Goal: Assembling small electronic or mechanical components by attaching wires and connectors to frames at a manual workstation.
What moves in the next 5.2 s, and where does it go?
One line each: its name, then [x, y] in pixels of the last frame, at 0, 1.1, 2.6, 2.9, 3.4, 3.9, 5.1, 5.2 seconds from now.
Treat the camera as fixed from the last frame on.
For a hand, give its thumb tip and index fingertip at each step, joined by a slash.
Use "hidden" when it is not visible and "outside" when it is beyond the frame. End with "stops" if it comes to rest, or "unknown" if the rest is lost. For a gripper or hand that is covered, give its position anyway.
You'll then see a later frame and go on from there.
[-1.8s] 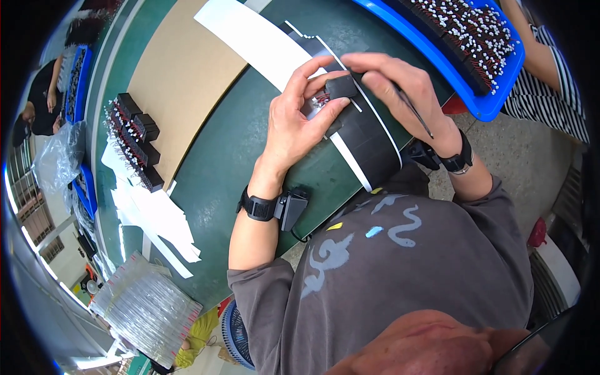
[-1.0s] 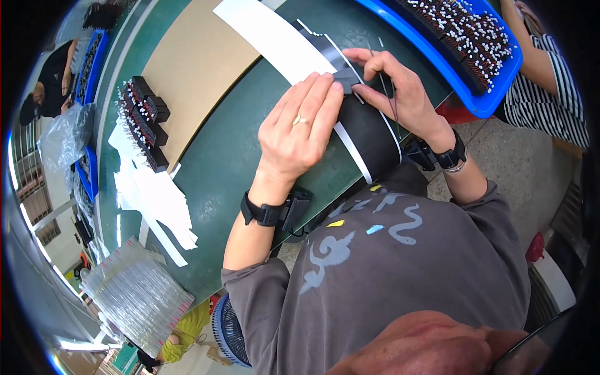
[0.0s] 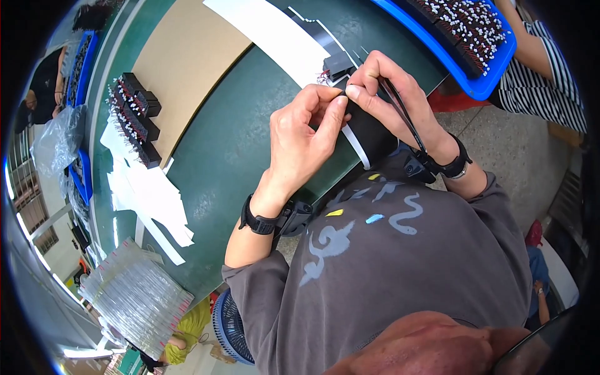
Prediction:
black tweezers: [400, 109] [406, 90] [400, 57] [405, 54] [399, 56] [397, 55] [390, 34] [389, 34]
stack of black wired batteries: [337, 66] [337, 66] [323, 62] [322, 62] [322, 62] [322, 62] [329, 66] [329, 66]
small flat wired battery: [342, 97] [311, 103] [254, 117] stops
left hand: [341, 102]/[338, 96] [298, 100]/[300, 101] [331, 75]/[320, 52] [330, 74]/[319, 52] [328, 76]/[318, 52] [329, 76]/[319, 51] [334, 80]/[324, 56] [334, 79]/[324, 56]
right hand: [351, 94]/[375, 93] [370, 71]/[372, 71] [355, 72]/[369, 74] [359, 68]/[372, 71] [354, 70]/[370, 73] [353, 70]/[369, 72] [362, 28]/[369, 46] [363, 28]/[369, 47]

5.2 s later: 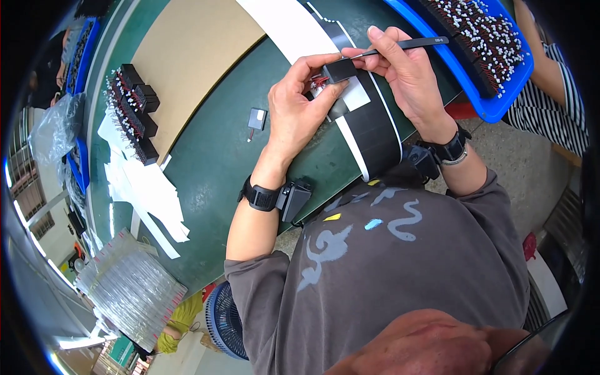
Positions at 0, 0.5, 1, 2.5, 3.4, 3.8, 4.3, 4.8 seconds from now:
black tweezers: [407, 44] [407, 46] [407, 47] [331, 96] [395, 77] [398, 85] [391, 85] [408, 53]
stack of black wired batteries: [338, 70] [339, 72] [339, 73] [208, 114] [324, 71] [325, 73] [325, 73] [325, 78]
small flat wired battery: hidden hidden hidden [273, 117] [258, 118] stops
black adhesive strip: [348, 102] [348, 102] [348, 102] [348, 102] [348, 102] [343, 108] [343, 108] [348, 71]
left hand: [343, 85]/[335, 60] [345, 86]/[335, 61] [343, 87]/[335, 61] [235, 123]/[219, 103] [334, 81]/[323, 57] [335, 85]/[325, 62] [337, 86]/[325, 61] [340, 92]/[328, 65]

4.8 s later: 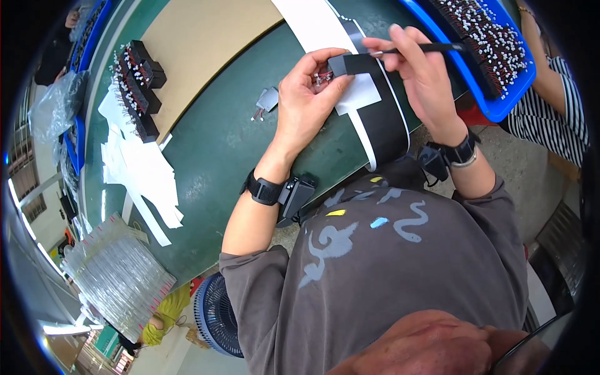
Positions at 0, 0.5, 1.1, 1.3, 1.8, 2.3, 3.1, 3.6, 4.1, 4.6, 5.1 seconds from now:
black tweezers: [422, 48] [408, 41] [409, 43] [409, 42] [409, 42] [409, 43] [394, 101] [375, 90] [314, 80] [308, 44] [326, 23]
stack of black wired batteries: [339, 66] [344, 66] [345, 68] [344, 68] [343, 69] [345, 70] [336, 73] [329, 99] [207, 101] [214, 96] [232, 94]
small flat wired battery: [266, 102] [266, 102] [266, 102] [266, 102] [266, 102] [266, 102] [266, 102] [266, 102] [275, 92] [281, 66] [277, 56]
small flat wired battery: [269, 97] [269, 97] [269, 97] [269, 97] [269, 97] [269, 97] [269, 97] [269, 97] [275, 88] [280, 63] [274, 56]
black adhesive strip: [360, 64] [348, 64] [348, 66] [347, 67] [346, 69] [347, 69] hidden hidden hidden hidden hidden
left hand: [353, 80]/[343, 53] [353, 81]/[344, 53] [353, 84]/[345, 55] [353, 83]/[345, 54] [352, 85]/[344, 56] [356, 86]/[348, 57] [348, 83]/[343, 58] [339, 111]/[326, 87] [211, 105]/[197, 96] [220, 99]/[207, 89] [241, 97]/[228, 85]
right hand: [395, 34]/[398, 52] [380, 32]/[387, 53] [379, 34]/[387, 54] [377, 34]/[385, 54] [375, 37]/[383, 55] [377, 39]/[379, 54] [359, 93]/[348, 73] [355, 101]/[355, 92] [301, 87]/[294, 79] [299, 68]/[302, 57] [294, 41]/[290, 47]

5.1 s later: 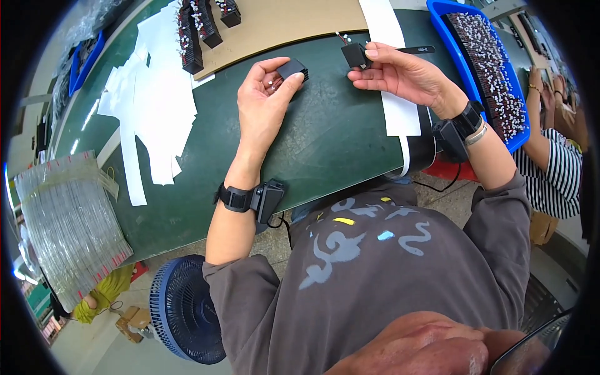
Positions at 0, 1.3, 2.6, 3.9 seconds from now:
black tweezers: [403, 52] [382, 70] [386, 74] [361, 55]
stack of black wired batteries: [292, 70] [322, 89] [323, 85] [266, 61]
small flat wired battery: [356, 56] [341, 80] [343, 63] [324, 78]
small flat wired battery: [353, 54] [343, 78] [345, 62] [326, 75]
left hand: [301, 76]/[289, 61] [327, 96]/[329, 78] [306, 78]/[328, 68] [260, 60]/[261, 51]
right hand: [373, 52]/[364, 55] [354, 79]/[359, 82] [350, 79]/[364, 72] [343, 51]/[356, 37]

